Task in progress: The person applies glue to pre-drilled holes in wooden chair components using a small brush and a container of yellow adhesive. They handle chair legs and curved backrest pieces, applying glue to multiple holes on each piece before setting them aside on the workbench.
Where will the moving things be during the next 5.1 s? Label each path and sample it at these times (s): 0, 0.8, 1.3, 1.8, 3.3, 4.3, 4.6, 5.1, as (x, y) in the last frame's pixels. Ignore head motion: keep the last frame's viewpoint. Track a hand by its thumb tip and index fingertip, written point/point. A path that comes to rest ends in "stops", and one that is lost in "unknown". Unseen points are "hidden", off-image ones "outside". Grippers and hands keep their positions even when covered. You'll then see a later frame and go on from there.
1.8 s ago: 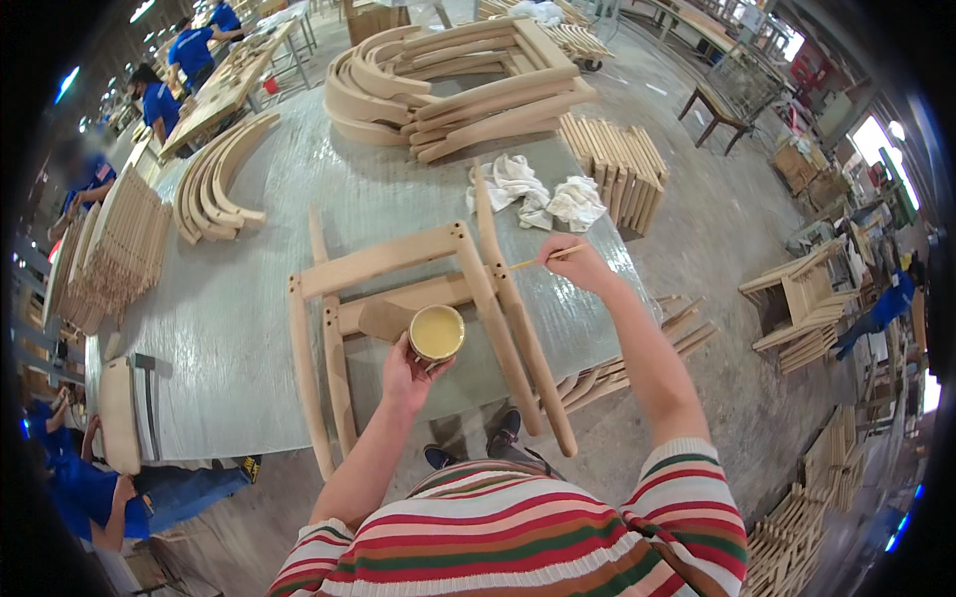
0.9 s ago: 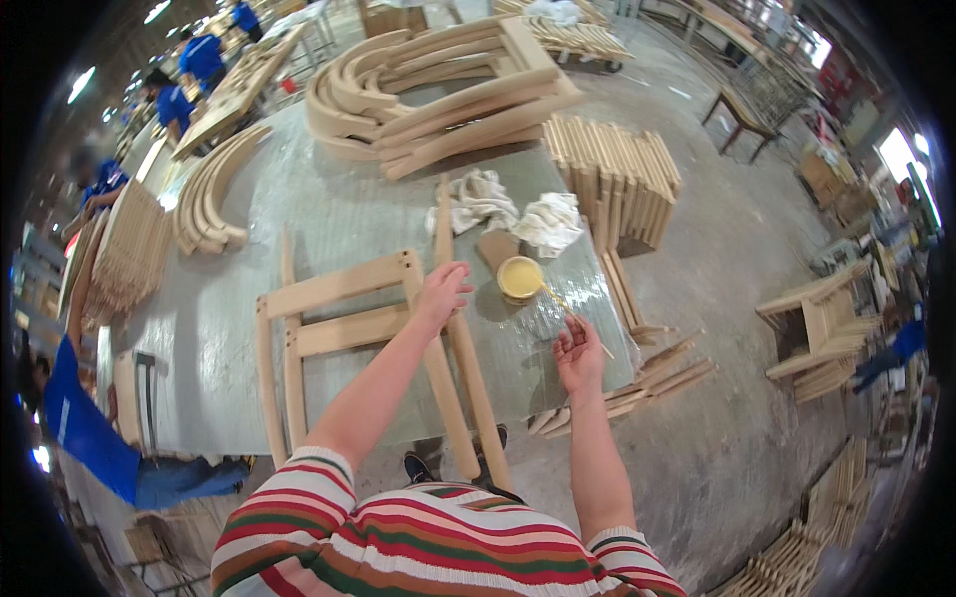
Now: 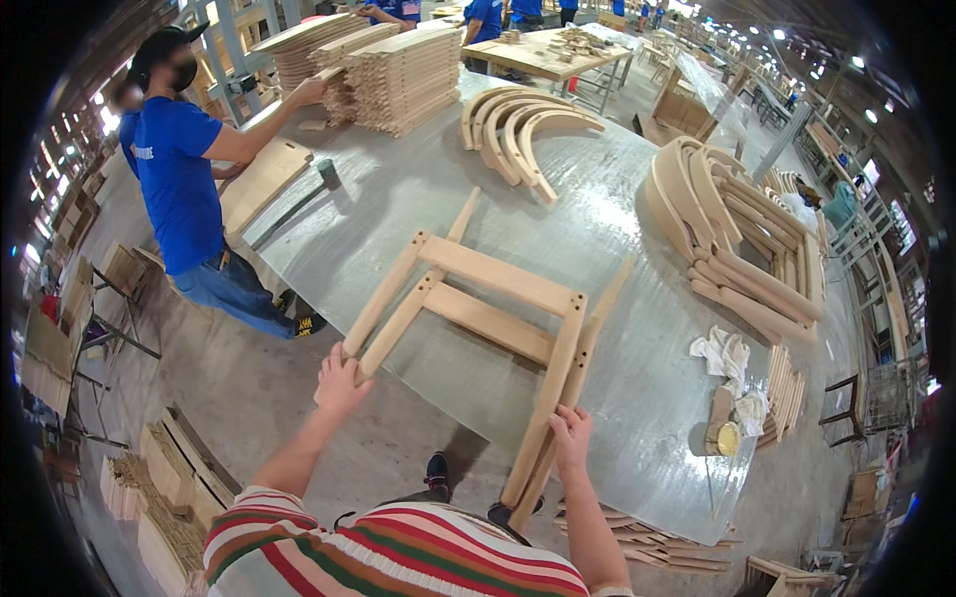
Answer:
U-shaped wooden chair leg frame: (497, 275) (396, 205) stops
H-shaped wooden chair leg frame: (490, 322) (392, 249) stops
H-shaped wooden chair leg frame: hidden hidden (654, 558) (657, 567) (577, 388) (590, 392) stops
U-shaped wooden chair leg frame: (811, 266) (811, 266) (811, 266) (811, 266) (811, 266) (807, 272) (816, 260) (792, 100)
left hand: (370, 384)/(356, 364) outside unknown
right hand: (551, 415)/(558, 407) (560, 512)/(558, 503) (633, 547)/(650, 543) (650, 552)/(643, 554) (730, 473)/(717, 472) (653, 452)/(651, 456) stops

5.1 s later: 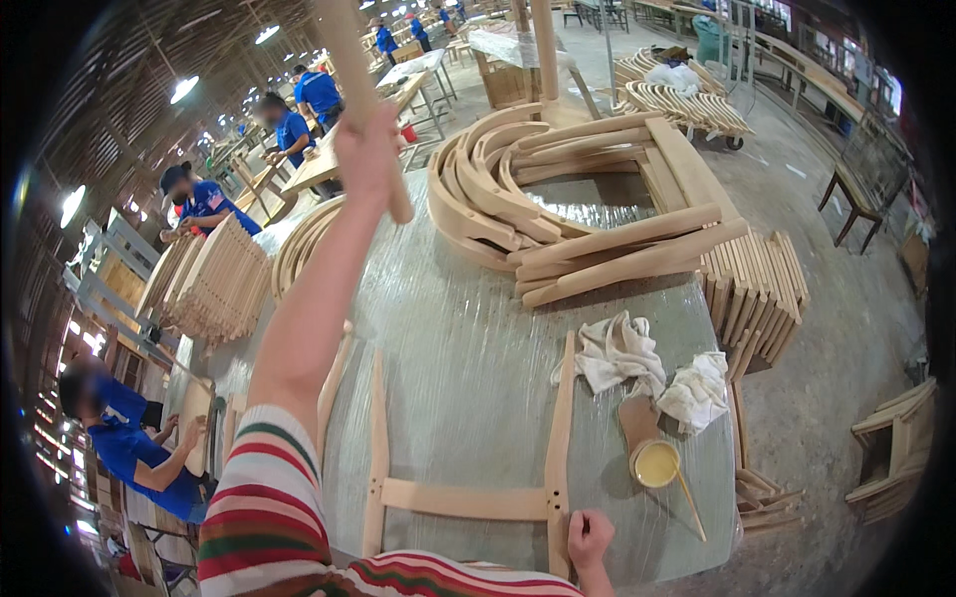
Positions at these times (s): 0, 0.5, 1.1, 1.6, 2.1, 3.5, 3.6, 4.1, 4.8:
cup of yellow glue with cardboard flap: (654, 464) (654, 464) (654, 464) (654, 464) (656, 455) (350, 555) (344, 543) (340, 487) (347, 498)
thin glue brush: (689, 500) (689, 500) (689, 500) (689, 500) (700, 503) (378, 561) (374, 550) (397, 471) (335, 416)
U-shaped wooden chair leg frame: (448, 3) (275, 241) (411, 451) (418, 439) stops
left hand: (388, 105)/(382, 108) (253, 472)/(271, 470) (347, 530)/(332, 514) (594, 439)/(597, 435) (641, 422)/(634, 419) (345, 534)/(355, 529) (340, 525)/(351, 520) (339, 477)/(347, 472) (344, 495)/(353, 492)
right hand: (577, 514)/(578, 519) (612, 481)/(569, 466) (554, 580)/(565, 572) (703, 501)/(682, 492) (716, 506)/(707, 497) (395, 549)/(397, 548) (395, 543)/(393, 538) (408, 456)/(414, 468) (329, 416)/(341, 419)

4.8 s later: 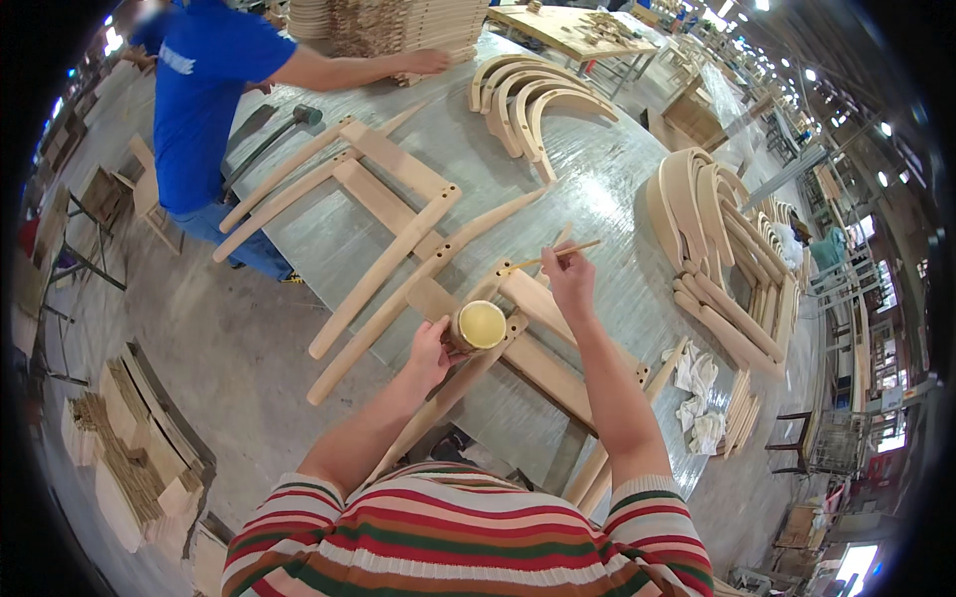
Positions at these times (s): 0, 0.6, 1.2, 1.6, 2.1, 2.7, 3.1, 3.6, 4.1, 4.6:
cup of yellow glue with cardboard flap: (478, 327) (469, 335) (469, 338) (469, 336) (449, 325) (471, 340) (494, 341) (471, 364) (463, 385) (461, 385)
thin glue brush: (556, 254) (546, 242) (540, 248) (531, 248) (546, 276) (553, 360) (557, 363) (581, 338) (549, 326) (546, 316)
left hand: (446, 316)/(452, 318) (437, 325)/(447, 326) (439, 324)/(444, 327) (439, 325)/(444, 327) (416, 316)/(422, 315) (436, 321)/(443, 319) (459, 321)/(464, 322) (440, 346)/(442, 347) (431, 367)/(436, 365) (429, 368)/(435, 363)
right hand: (547, 248)/(551, 259) (539, 238)/(547, 247) (522, 241)/(534, 244) (514, 246)/(522, 248) (525, 278)/(533, 279) (568, 351)/(565, 350) (568, 355)/(564, 367) (586, 329)/(583, 333) (540, 320)/(545, 325) (535, 315)/(540, 317)

